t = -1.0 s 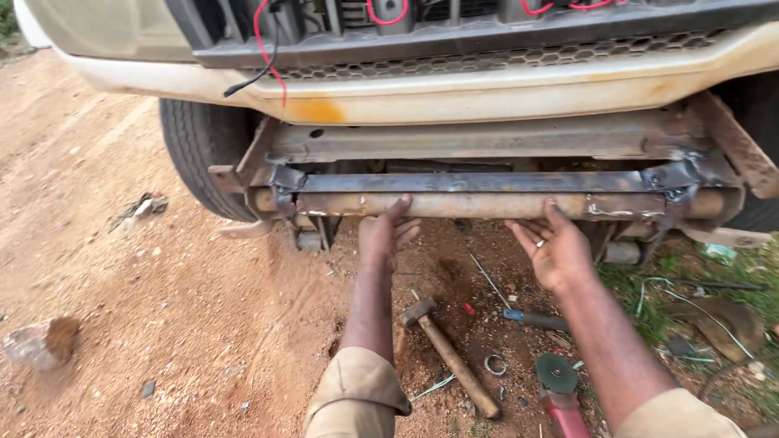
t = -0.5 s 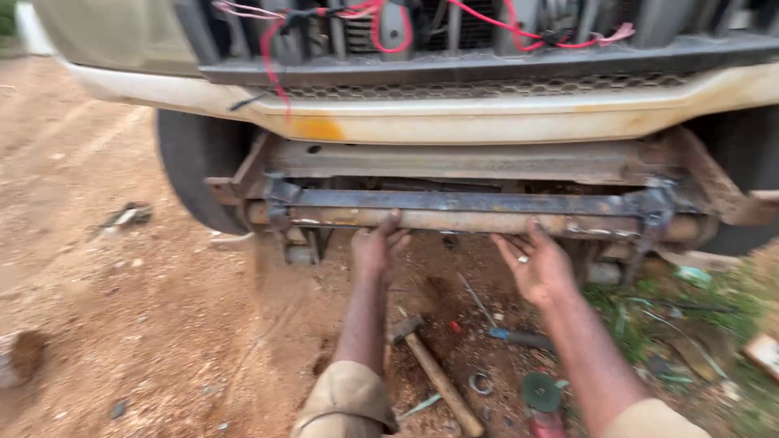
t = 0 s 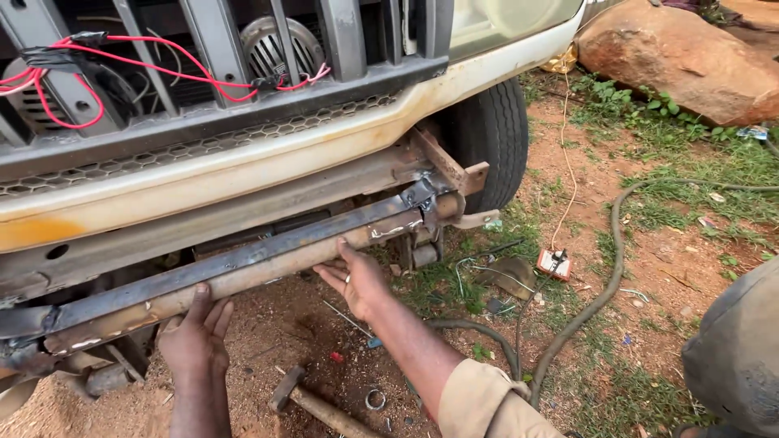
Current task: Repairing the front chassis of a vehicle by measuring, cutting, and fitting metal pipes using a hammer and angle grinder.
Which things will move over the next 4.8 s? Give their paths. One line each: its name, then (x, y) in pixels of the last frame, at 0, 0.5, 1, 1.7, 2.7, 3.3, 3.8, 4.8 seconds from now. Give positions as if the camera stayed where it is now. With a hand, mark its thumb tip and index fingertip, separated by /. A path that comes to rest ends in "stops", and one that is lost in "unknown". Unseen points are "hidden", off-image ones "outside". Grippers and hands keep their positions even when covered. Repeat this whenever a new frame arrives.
rusty metal pipe with white marks: (250, 276) (283, 255) (273, 251) (259, 279) (234, 291) (233, 287) (216, 293) (219, 294)
red angle grinder: (418, 411) (418, 411) (418, 411) (418, 411) (418, 411) (418, 411) (440, 428) (581, 410)
left hand: (200, 290)/(202, 294) (204, 276)/(206, 281) (205, 270)/(206, 279) (186, 302)/(192, 305) (185, 306)/(190, 313) (213, 300)/(227, 305) (201, 302)/(213, 308) (187, 313)/(205, 318)
right hand: (342, 243)/(330, 250) (349, 228)/(341, 235) (356, 214)/(347, 223) (340, 247)/(334, 255) (329, 258)/(321, 276) (328, 253)/(323, 278) outside/(454, 429) (564, 430)/(590, 433)

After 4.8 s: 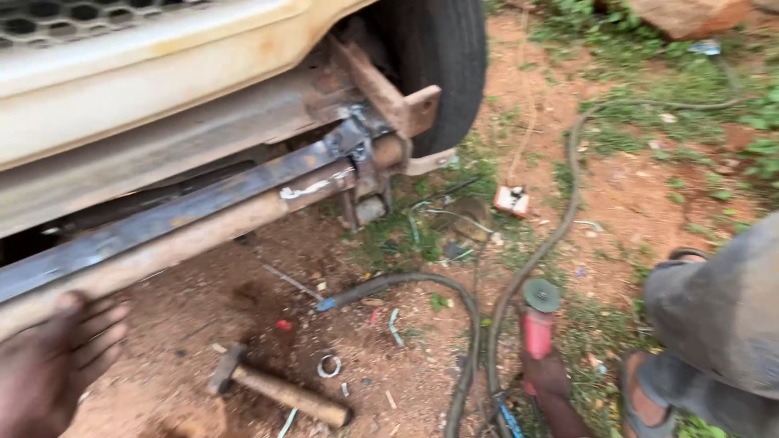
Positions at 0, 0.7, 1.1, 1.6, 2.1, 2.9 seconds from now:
rusty metal pipe with white marks: (116, 274) (101, 282) (95, 283) (103, 275) (101, 270) (103, 277)
red angle grinder: (538, 341) (535, 353) (531, 366) stops
left hand: (69, 305)/(104, 304) (52, 295)/(89, 296) (43, 300)/(74, 304) (11, 320)/(42, 311) (15, 327)/(38, 319) outside/(19, 320)
right hand: (521, 359)/(544, 357) (276, 282)/(279, 277) (221, 233)/(207, 245) (221, 227)/(218, 248) (230, 223)/(223, 240) (221, 223)/(222, 232)

